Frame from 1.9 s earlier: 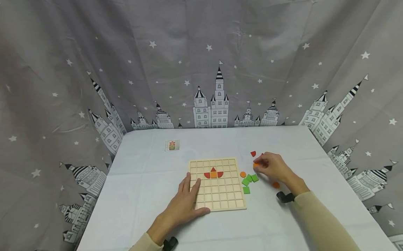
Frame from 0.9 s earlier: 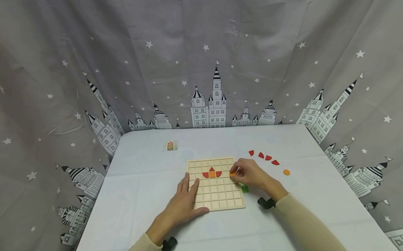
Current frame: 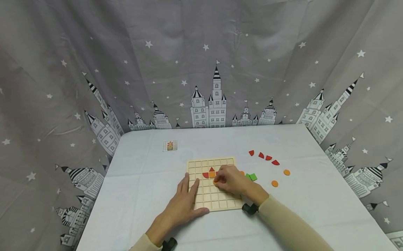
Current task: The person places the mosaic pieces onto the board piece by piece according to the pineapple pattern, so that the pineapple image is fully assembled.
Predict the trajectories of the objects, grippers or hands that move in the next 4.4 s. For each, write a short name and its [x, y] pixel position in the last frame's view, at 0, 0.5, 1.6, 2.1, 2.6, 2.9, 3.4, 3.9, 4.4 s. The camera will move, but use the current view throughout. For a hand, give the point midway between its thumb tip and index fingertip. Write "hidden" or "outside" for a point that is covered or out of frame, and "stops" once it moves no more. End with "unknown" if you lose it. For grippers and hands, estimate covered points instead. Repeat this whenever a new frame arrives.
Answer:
right hand: [208, 183] [205, 184] [209, 176] [222, 165] [235, 157] [241, 153] stops

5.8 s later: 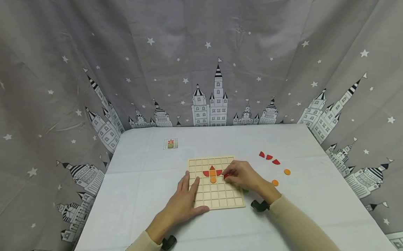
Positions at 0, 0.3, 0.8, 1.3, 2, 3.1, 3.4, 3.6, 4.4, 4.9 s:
right hand: [216, 177] [213, 176] [211, 177] [210, 177] [210, 179] [211, 180] [211, 180] [212, 178] [231, 162] [246, 154]

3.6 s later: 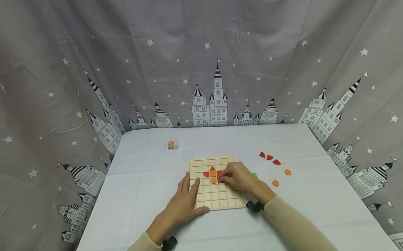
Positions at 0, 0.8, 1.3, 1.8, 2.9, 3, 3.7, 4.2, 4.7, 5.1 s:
red quarter-circle mosaic piece: [262, 155] [262, 155] [262, 155] [263, 154] [262, 154] [260, 153] [242, 158] [230, 166] [216, 171] [209, 174]
right hand: [213, 179] [232, 162] [246, 154] [253, 154] [252, 154] [252, 155] [234, 158] [221, 165] [209, 170] [202, 174]

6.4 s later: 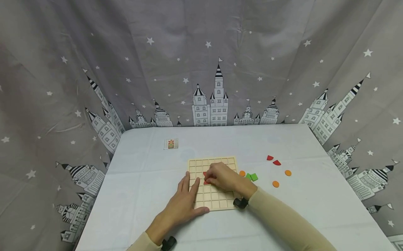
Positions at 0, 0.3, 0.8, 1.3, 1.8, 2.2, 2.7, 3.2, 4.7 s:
green square mosaic piece: [254, 177] [254, 177] [254, 177] [254, 177] [254, 177] [254, 177] [258, 177] [258, 178] [238, 179]
right hand: [198, 181] [198, 182] [199, 180] [212, 175] [231, 173] [241, 178] [247, 178] [248, 178] [230, 180]

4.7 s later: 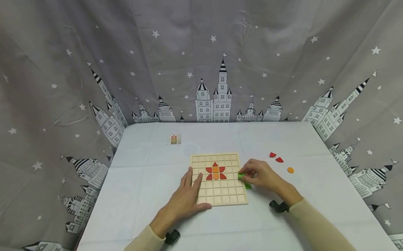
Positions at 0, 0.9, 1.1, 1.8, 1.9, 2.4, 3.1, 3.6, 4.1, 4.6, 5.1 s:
green square mosaic piece: [241, 176] [222, 185] [221, 185] stops
right hand: [233, 176] [215, 186] [213, 186] [212, 188] [211, 189] [211, 189] [222, 177] [236, 170] [254, 162] [266, 162] [277, 165]

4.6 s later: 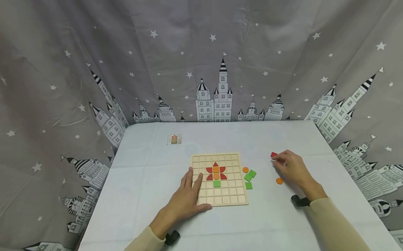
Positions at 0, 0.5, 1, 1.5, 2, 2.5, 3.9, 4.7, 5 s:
orange round mosaic piece: hidden hidden [294, 170] [290, 169] [281, 167] [272, 168] [245, 177] [229, 185] [226, 184]
right hand: [265, 162] [277, 165] [282, 170] [279, 169] [271, 167] [261, 168] [235, 178] [220, 186] [217, 186]

